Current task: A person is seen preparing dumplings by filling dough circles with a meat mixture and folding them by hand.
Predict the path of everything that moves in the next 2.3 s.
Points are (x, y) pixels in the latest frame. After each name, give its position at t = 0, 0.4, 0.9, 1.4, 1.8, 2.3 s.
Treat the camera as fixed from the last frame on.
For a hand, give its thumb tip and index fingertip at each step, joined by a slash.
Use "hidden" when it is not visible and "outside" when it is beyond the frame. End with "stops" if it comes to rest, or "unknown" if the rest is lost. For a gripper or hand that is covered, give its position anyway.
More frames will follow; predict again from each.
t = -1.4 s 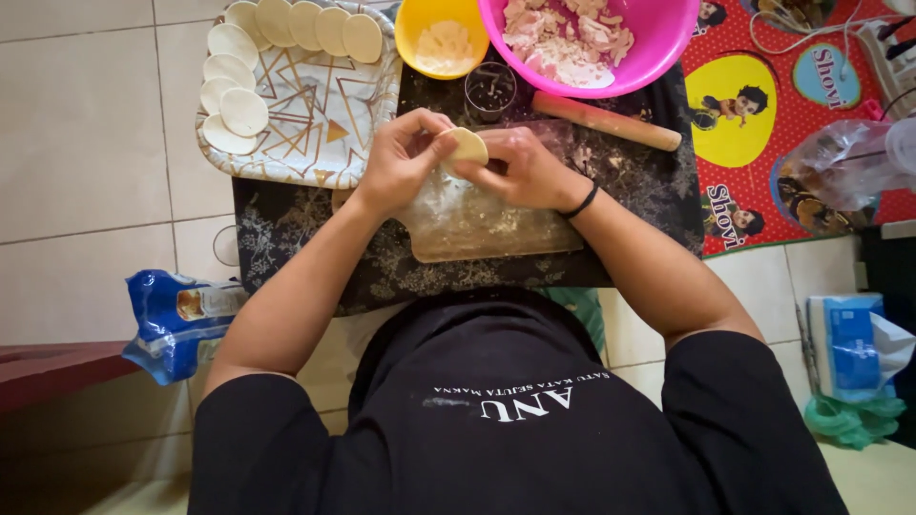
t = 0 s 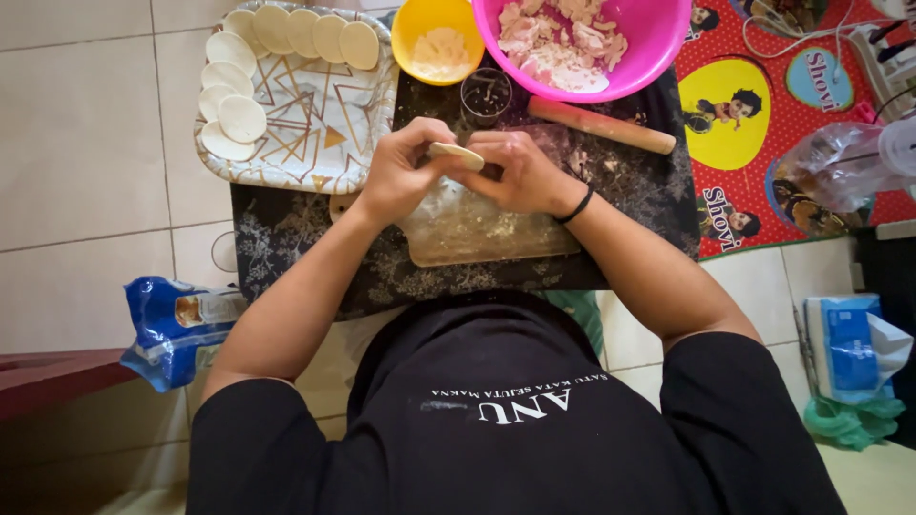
round dough wrapper: (457, 154) (456, 137) (458, 131) (466, 124) (466, 153) (463, 155)
left hand: (467, 159)/(459, 148) (468, 149)/(458, 135) (464, 147)/(457, 135) (453, 134)/(443, 122) (470, 148)/(464, 145) (465, 142)/(459, 142)
right hand: (451, 174)/(474, 178) (461, 156)/(483, 164) (465, 151)/(482, 160) (482, 132)/(484, 135) (473, 147)/(468, 138) (466, 154)/(466, 150)

